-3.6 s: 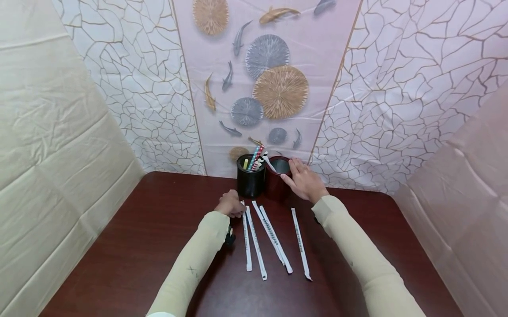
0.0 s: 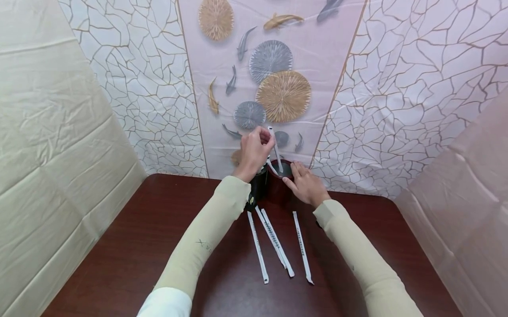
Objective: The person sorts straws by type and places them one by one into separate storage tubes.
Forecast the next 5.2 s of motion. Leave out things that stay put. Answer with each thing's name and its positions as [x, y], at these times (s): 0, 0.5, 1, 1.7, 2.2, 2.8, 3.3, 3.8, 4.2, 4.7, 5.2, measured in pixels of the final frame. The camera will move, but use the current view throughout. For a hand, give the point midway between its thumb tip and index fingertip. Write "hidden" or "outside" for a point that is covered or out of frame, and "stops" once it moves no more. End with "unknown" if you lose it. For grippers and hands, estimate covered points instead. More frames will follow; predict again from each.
white paper-wrapped straw: [257, 246] [257, 246] [257, 246] [257, 246] [257, 246] [258, 244] [256, 244] [254, 243] [252, 236] [250, 226] [250, 200]
left hand: [277, 137] [277, 139] [266, 165] [256, 199] [255, 219] [259, 221] [260, 222] [259, 220] [257, 214] [257, 204] [257, 180]

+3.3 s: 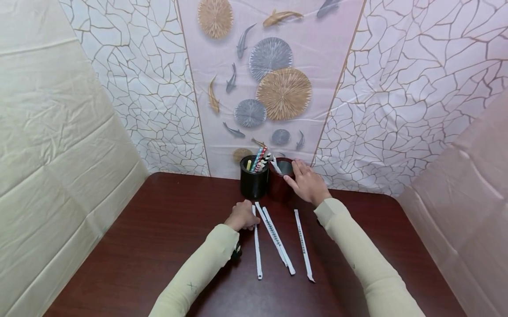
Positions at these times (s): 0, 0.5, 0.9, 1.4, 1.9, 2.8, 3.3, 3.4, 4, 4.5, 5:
white paper-wrapped straw: [257, 242] [255, 241] [253, 235] [251, 225] [251, 198] [271, 127] [277, 119] [278, 121] [276, 142] hidden hidden
left hand: [261, 220] [260, 218] [258, 212] [258, 202] [257, 178] [274, 111] [278, 111] [279, 113] [278, 134] [270, 134] [265, 152]

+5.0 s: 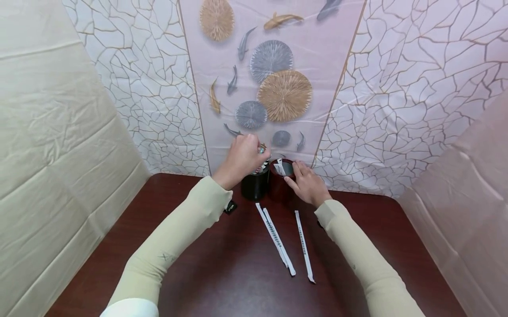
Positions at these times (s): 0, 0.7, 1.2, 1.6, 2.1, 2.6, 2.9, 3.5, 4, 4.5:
white paper-wrapped straw: [271, 234] [271, 234] [271, 234] [272, 235] [271, 234] [271, 236] [267, 238] [262, 229] [254, 219] [239, 190]
left hand: [265, 153] [266, 199] [265, 211] [264, 213] [265, 212] [264, 209] [264, 208] [260, 206] [253, 198] [239, 170]

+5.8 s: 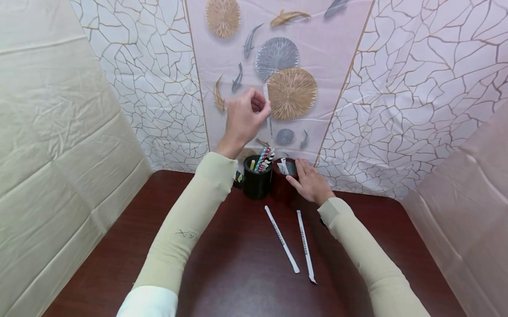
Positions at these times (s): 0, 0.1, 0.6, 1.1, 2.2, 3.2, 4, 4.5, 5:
white paper-wrapped straw: [269, 119] [272, 121] [280, 143] hidden hidden hidden hidden hidden hidden
white paper-wrapped straw: [282, 239] [282, 239] [282, 239] [282, 239] [282, 239] [281, 239] [280, 240] [275, 240] [270, 233]
left hand: [271, 105] [275, 109] [283, 131] [276, 137] [271, 200] [272, 212] [274, 212] [274, 210] [270, 204]

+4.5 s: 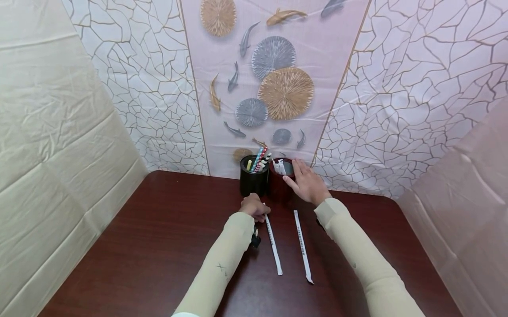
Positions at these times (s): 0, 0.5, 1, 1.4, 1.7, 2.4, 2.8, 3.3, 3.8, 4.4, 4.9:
white paper-wrapped straw: [272, 240] [267, 234] [258, 229] [255, 226] [252, 217] [248, 181] [251, 143] [263, 117] [271, 125] [279, 147] hidden
left hand: [270, 211] [267, 205] [260, 200] [257, 197] [255, 189] [251, 155] [251, 120] [262, 103] [271, 111] [278, 131] [279, 138]

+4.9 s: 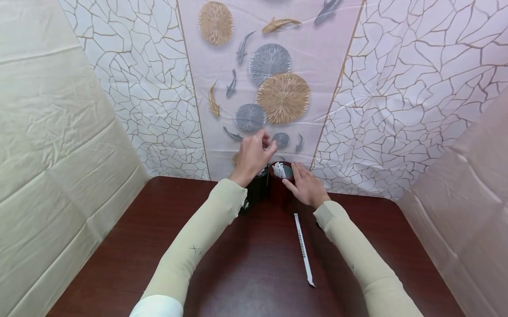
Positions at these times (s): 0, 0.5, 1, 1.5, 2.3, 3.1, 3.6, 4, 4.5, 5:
white paper-wrapped straw: [303, 250] [303, 250] [303, 250] [303, 250] [304, 251] [304, 250] [303, 247] [296, 244] [281, 237] [266, 222]
left hand: [277, 141] [279, 156] [282, 201] [295, 226] [304, 230] [302, 228] [300, 228] [295, 227] [282, 220] [268, 203]

